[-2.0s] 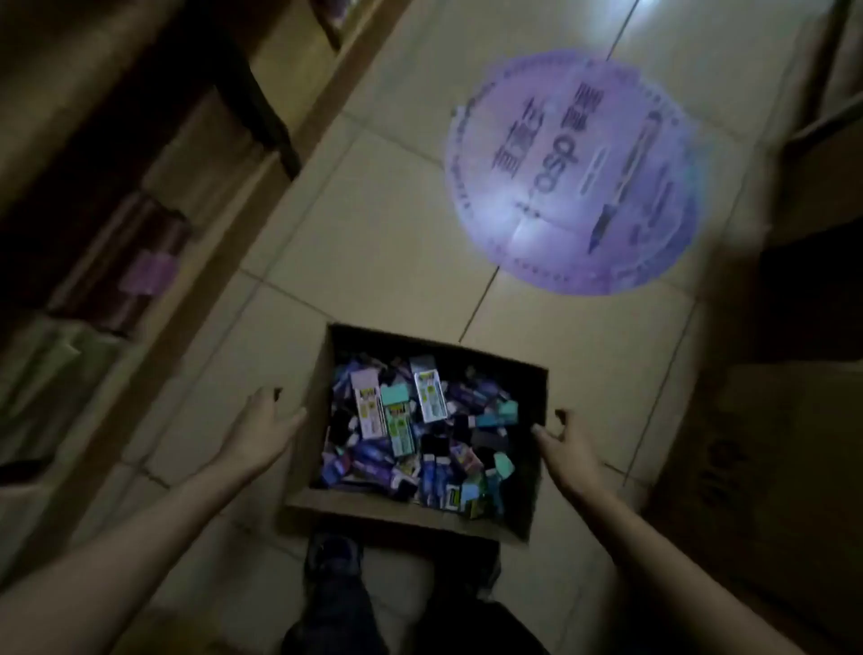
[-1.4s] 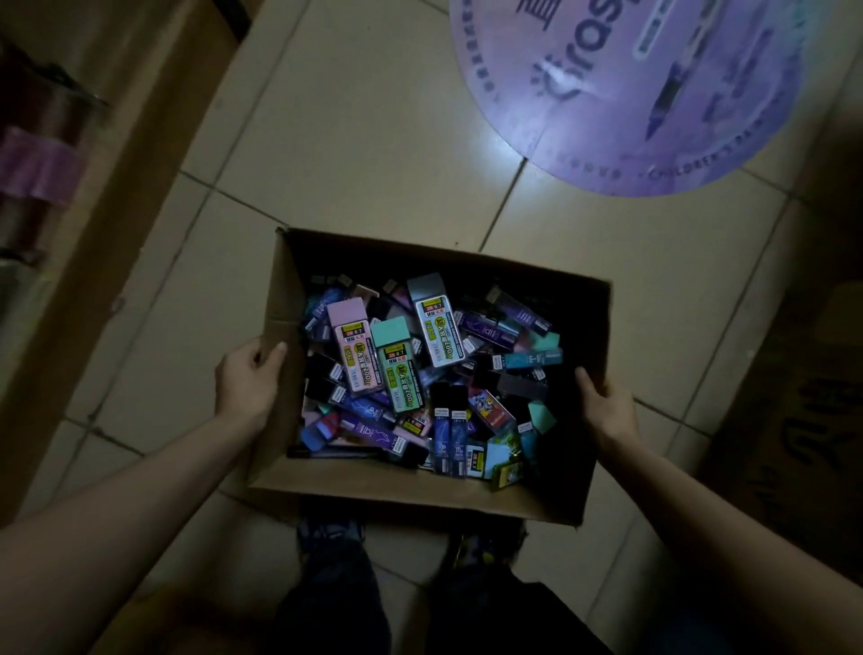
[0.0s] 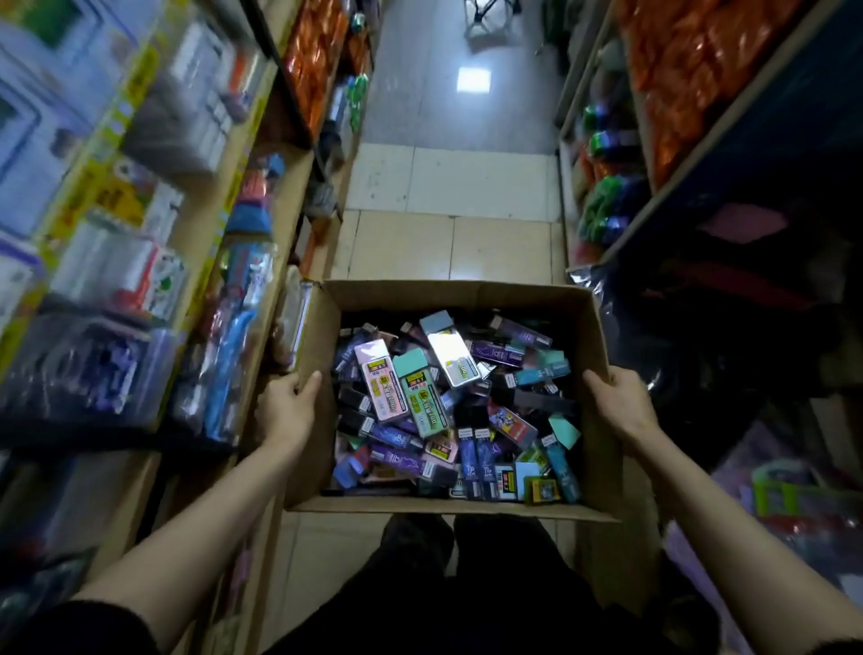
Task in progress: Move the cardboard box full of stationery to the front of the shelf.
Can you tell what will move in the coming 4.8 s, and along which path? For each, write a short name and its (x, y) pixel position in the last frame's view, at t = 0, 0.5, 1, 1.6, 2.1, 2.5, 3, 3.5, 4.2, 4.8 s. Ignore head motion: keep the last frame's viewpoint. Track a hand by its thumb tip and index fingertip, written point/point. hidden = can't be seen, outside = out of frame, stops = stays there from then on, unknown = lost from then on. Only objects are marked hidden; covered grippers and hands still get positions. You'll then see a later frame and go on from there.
cardboard box of stationery: (454, 402) (471, 155) (469, 11) outside outside outside outside outside outside outside
wide pink lead case: (382, 380) (408, 150) (420, 9) outside outside outside outside outside outside outside
wide mint-green lead case: (421, 393) (445, 145) outside outside outside outside outside outside outside outside
left hand: (317, 372)/(303, 402) (351, 147)/(346, 157) (373, 12)/(371, 29) outside outside outside outside outside outside outside
right hand: (586, 370)/(579, 388) (575, 135)/(572, 149) outside/(554, 1) outside outside outside outside outside outside outside

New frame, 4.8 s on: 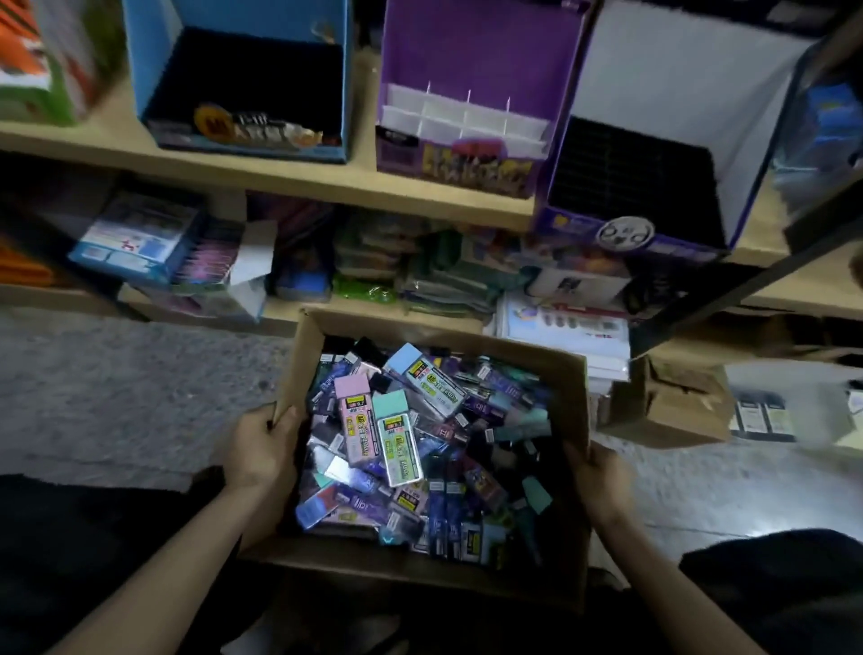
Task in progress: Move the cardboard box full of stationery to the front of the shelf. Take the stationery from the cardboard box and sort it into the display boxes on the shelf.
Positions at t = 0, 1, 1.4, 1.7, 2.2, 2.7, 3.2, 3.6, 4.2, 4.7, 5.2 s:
cardboard box of stationery: (429, 456) (419, 506) (417, 474) (424, 477) stops
wide pink lead case: (357, 419) (361, 457) (366, 443) (367, 443) (367, 437) (366, 442) (403, 464) (423, 453) (433, 438) (435, 393) (424, 209)
wide mint-green lead case: (398, 438) (393, 485) (397, 464) (401, 458) (401, 458) (401, 458) (401, 458) (413, 445) (421, 450) (420, 420) (404, 188)
slim dark-blue lead case with black cap: hidden hidden hidden hidden hidden (452, 501) (457, 502) (469, 489) (470, 471) (500, 428) (617, 239)
slim blue lead case with black cap: hidden hidden hidden hidden hidden hidden hidden hidden (460, 445) (468, 384) (470, 203)
blue lead case with red cartoon label: hidden hidden hidden hidden hidden hidden hidden hidden (456, 422) (459, 365) (458, 167)
left hand: (296, 408)/(295, 433) (302, 444)/(298, 464) (314, 430)/(313, 446) (352, 418)/(330, 405) (382, 454)/(353, 444) (358, 455)/(352, 451) (399, 470)/(396, 462) (422, 462)/(394, 449) (459, 450)/(451, 429) (469, 427)/(465, 391) (484, 259)/(466, 215)
right hand: (566, 442)/(564, 469) (540, 465)/(537, 472) (533, 463)/(532, 464) (513, 440)/(516, 426) (433, 493)/(462, 464) (442, 492)/(461, 477) (443, 503)/(464, 483) (461, 486)/(478, 475) (454, 434)/(464, 425) (500, 374)/(495, 375) (632, 177)/(631, 116)

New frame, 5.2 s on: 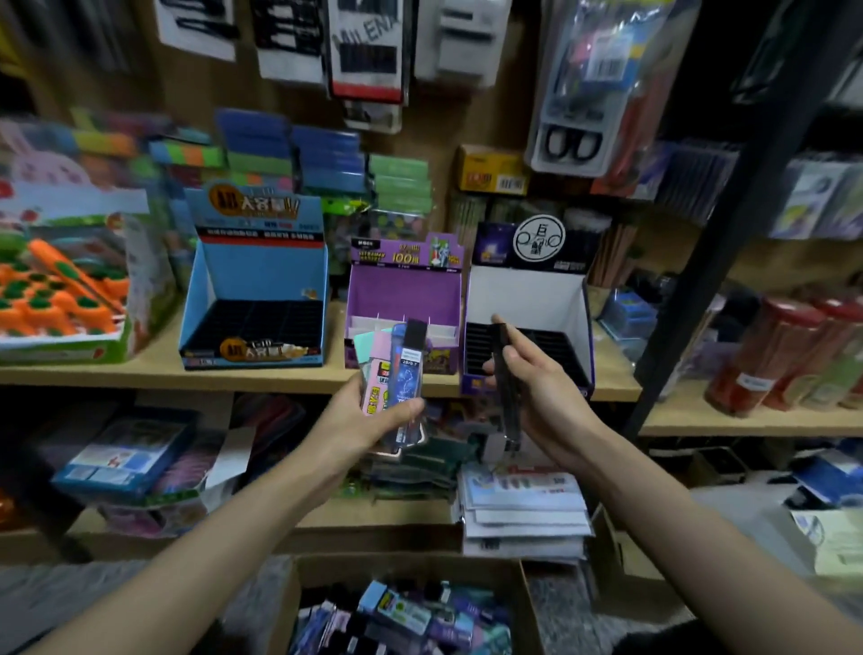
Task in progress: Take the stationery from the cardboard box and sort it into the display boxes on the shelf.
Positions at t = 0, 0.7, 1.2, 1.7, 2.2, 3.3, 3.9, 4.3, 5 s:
wide pink lead case: (379, 375) (366, 328) (365, 332) (371, 339) (391, 361) (364, 333) (361, 330) (351, 348) (307, 366)
wide mint-green lead case: (365, 358) (354, 303) (353, 306) (359, 313) (381, 335) (355, 313) (348, 311) (329, 326) (273, 326)
slim dark-blue lead case with black cap: (506, 382) (488, 294) (481, 296) stops
slim blue lead case with black cap: (409, 371) (392, 330) (392, 334) (399, 339) (422, 356) (498, 299) stops
blue lead case with red cartoon label: (398, 351) (379, 315) (379, 317) (386, 323) (408, 347) (386, 343) (383, 340) (375, 357) (447, 290)
left hand: (422, 404)/(408, 380) (408, 352)/(392, 328) (407, 355)/(396, 334) (413, 363)/(401, 340) (442, 377)/(422, 358) (384, 339)/(390, 330) (382, 333)/(387, 329) (374, 348)/(378, 345) (309, 347)/(320, 342)
right hand: (502, 346)/(491, 316) (488, 282)/(493, 279) (483, 287)/(484, 285) (475, 293)/(489, 309) (414, 345)/(429, 351) (496, 296)/(496, 297) (497, 272)/(512, 297) (377, 336)/(386, 339) (450, 284)/(456, 279)

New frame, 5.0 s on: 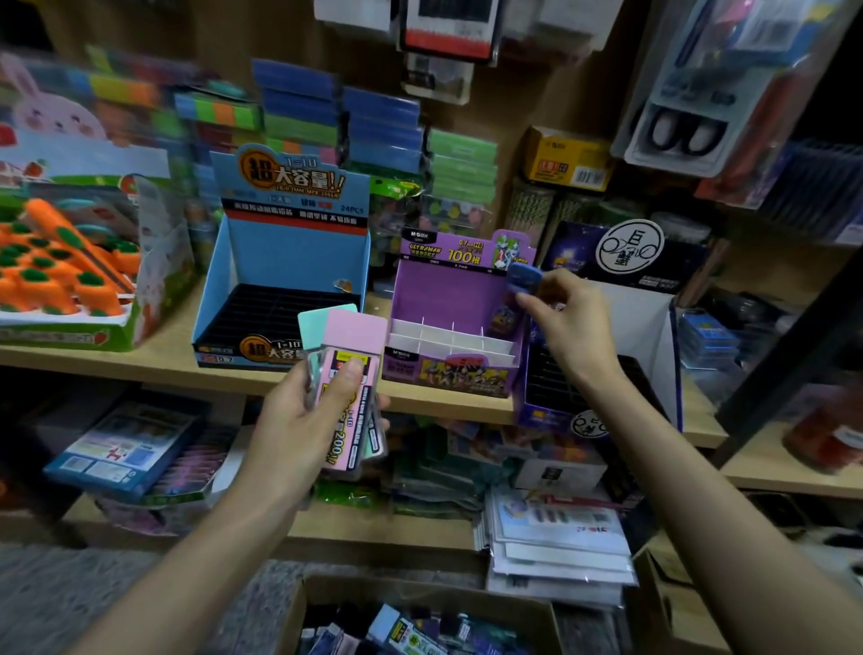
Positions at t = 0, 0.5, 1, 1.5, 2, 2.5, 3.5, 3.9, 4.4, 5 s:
wide pink lead case: (349, 389) (383, 391) (447, 395) (378, 216) (338, 260) (334, 260) (338, 274) stops
wide mint-green lead case: (317, 344) (351, 345) (408, 359) (247, 343) (203, 354) (250, 357) (299, 221) (292, 262) stops
left hand: (355, 367)/(365, 357) (392, 372)/(397, 369) (423, 369)/(445, 373) (232, 313)/(261, 309) (179, 326)/(201, 315) (238, 335)/(220, 364) (260, 361)/(249, 313) (257, 365)/(251, 328) (246, 361)/(244, 339) (315, 373)/(309, 339)
right hand: (517, 293)/(523, 287) (485, 301)/(483, 308) (467, 372)/(473, 376) (399, 208)/(402, 199) (344, 243)/(349, 236) (336, 227)/(343, 220) (298, 194)/(299, 180) (281, 236)/(284, 221) (295, 235)/(289, 211) (433, 371)/(437, 347)

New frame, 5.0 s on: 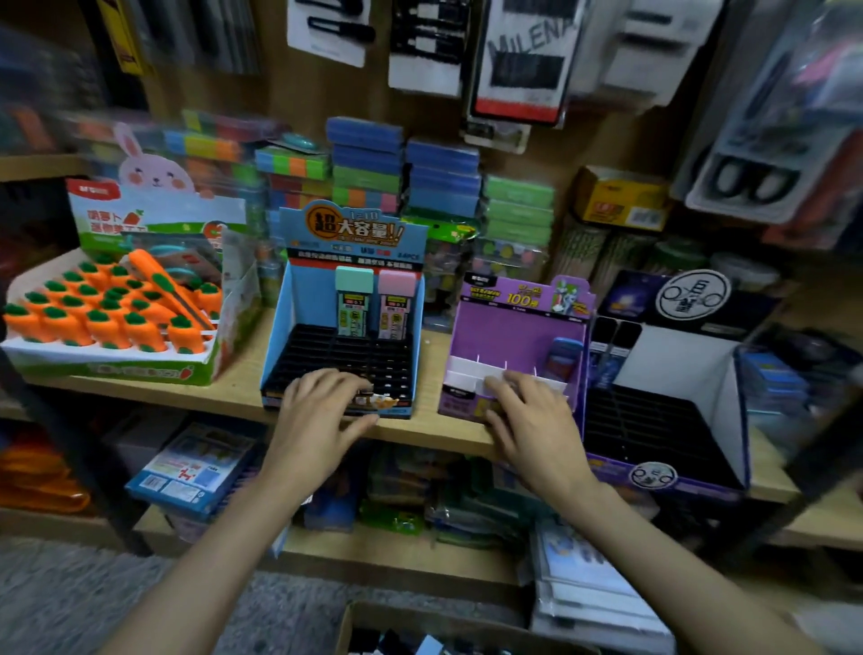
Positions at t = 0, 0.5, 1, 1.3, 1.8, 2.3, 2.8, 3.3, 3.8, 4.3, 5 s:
slim teal lead case with black cap: hidden hidden hidden hidden hidden hidden hidden outside outside (676, 535) (644, 360)
yellow cartoon lead case: hidden hidden hidden hidden hidden hidden hidden outside outside (568, 588) (528, 470)
wide light-blue lead case: hidden hidden hidden hidden hidden hidden hidden outside (512, 647) (518, 484) (492, 392)
slim purple lead case with black cap: hidden hidden hidden hidden hidden hidden hidden outside hidden hidden (504, 368)
left hand: (376, 412)/(370, 378) (400, 424)/(396, 394) outside outside outside outside outside outside outside (551, 508)/(541, 495) (517, 412)/(508, 403)
right hand: (489, 413)/(491, 388) (511, 440)/(511, 406) outside outside outside outside outside outside outside (693, 478)/(676, 510) (653, 342)/(666, 362)

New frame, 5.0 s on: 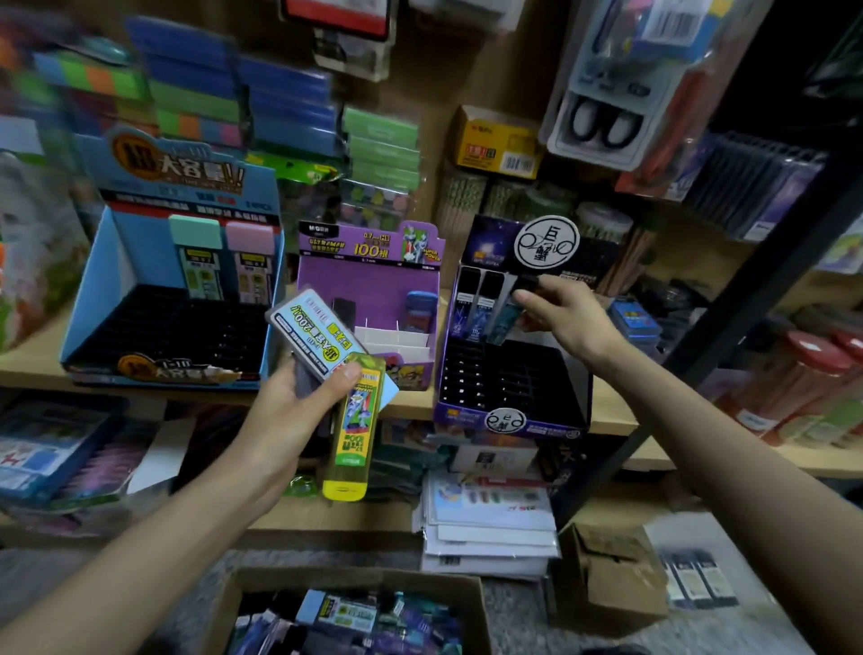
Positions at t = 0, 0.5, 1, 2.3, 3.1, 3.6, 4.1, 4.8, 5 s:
yellow cartoon lead case: (355, 427) (356, 428) (337, 409) (388, 288) (375, 304) stops
wide light-blue lead case: (330, 347) (327, 348) (298, 333) (250, 327) (159, 335) (136, 200) (124, 252) (136, 261) (80, 240)
slim purple lead case with black cap: (344, 321) (343, 321) (309, 303) (252, 387) (158, 401) outside outside (2, 352) (27, 350)
left hand: (354, 367)/(353, 358) (352, 369)/(355, 359) (330, 350)/(327, 348) (269, 327)/(266, 315) (177, 332)/(178, 326) outside outside/(10, 343) outside/(30, 332) (20, 325)/(52, 329)
right hand: (515, 292)/(528, 311) (500, 293)/(514, 322) (373, 380)/(377, 412) (394, 270)/(384, 243) (222, 362)/(228, 365) (175, 168)/(178, 161) (123, 214)/(124, 199) (131, 211)/(139, 205) (71, 226)/(82, 259)

